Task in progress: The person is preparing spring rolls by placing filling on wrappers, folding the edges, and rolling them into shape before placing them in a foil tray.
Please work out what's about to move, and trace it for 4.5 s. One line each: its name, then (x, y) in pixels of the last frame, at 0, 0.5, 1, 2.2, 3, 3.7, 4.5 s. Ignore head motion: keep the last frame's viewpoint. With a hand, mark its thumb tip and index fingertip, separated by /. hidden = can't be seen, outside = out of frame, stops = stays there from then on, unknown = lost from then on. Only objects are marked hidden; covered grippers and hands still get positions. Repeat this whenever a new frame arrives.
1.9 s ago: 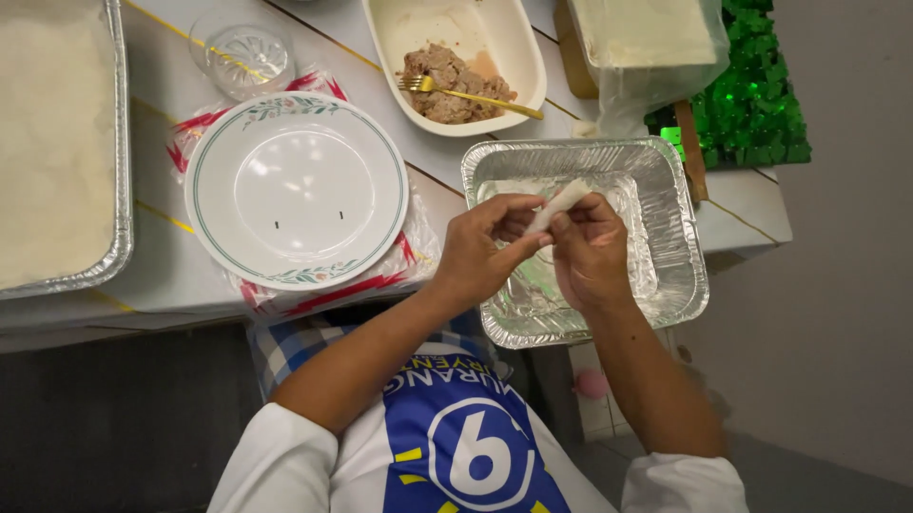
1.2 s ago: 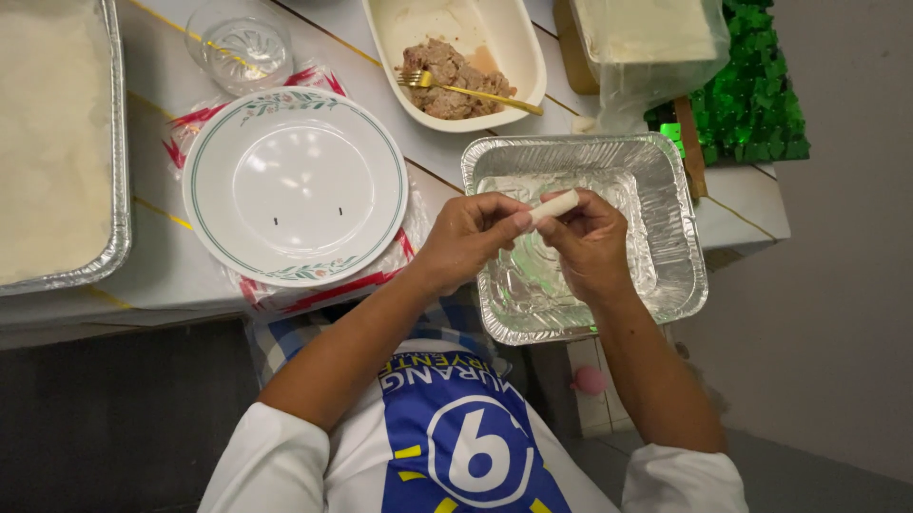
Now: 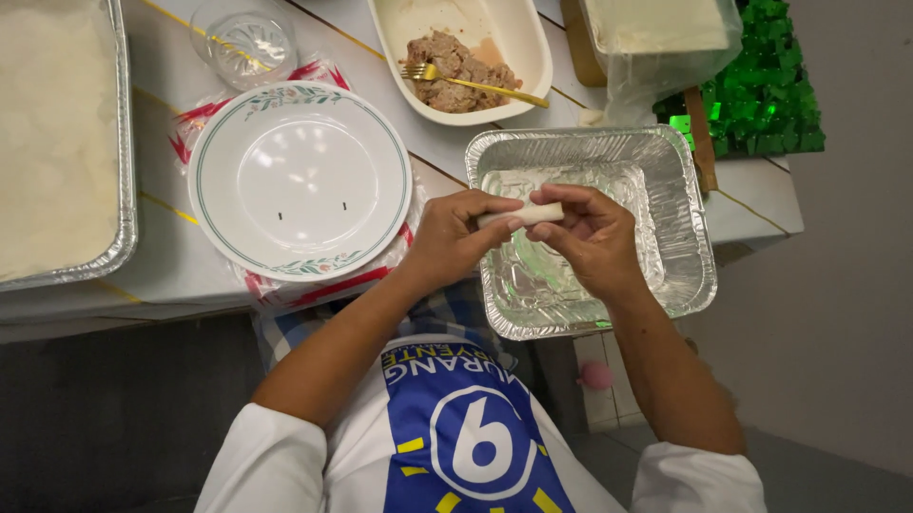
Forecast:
white spring roll: (521, 217) (515, 223) (510, 228) stops
right hand: (533, 229)/(544, 191) (536, 238)/(549, 193) (538, 233)/(556, 214) (528, 221)/(536, 213) (548, 221)/(555, 203) (532, 230)/(543, 221) (525, 232)/(536, 209)

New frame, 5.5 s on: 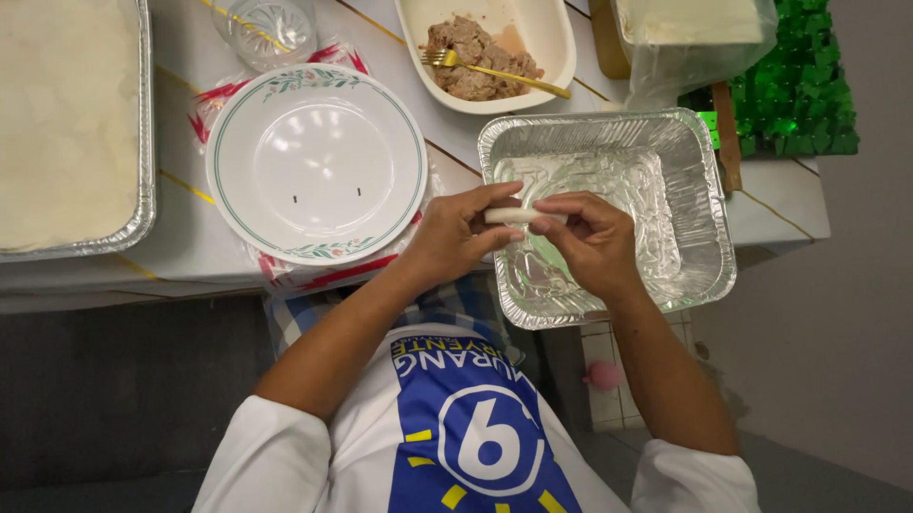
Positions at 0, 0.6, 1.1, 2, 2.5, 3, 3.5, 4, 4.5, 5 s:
white spring roll: (524, 217) (522, 218) (516, 215) (541, 213) (543, 206) (562, 166) (526, 159) (526, 162) (523, 161) (535, 158)
left hand: (519, 234)/(518, 181) (522, 225)/(524, 199) (522, 226)/(522, 193) (544, 218)/(550, 198) (541, 214)/(548, 194) (519, 191)/(518, 146) (500, 200)/(492, 153) (502, 201)/(495, 153) (504, 202)/(498, 155) (514, 210)/(504, 161)
right hand: (534, 221)/(540, 202) (529, 221)/(534, 196) (529, 228)/(535, 200) (551, 218)/(554, 193) (551, 220)/(556, 190) (576, 178)/(583, 158) (528, 170)/(531, 150) (534, 169)/(536, 148) (529, 169)/(534, 146) (545, 166)/(572, 144)

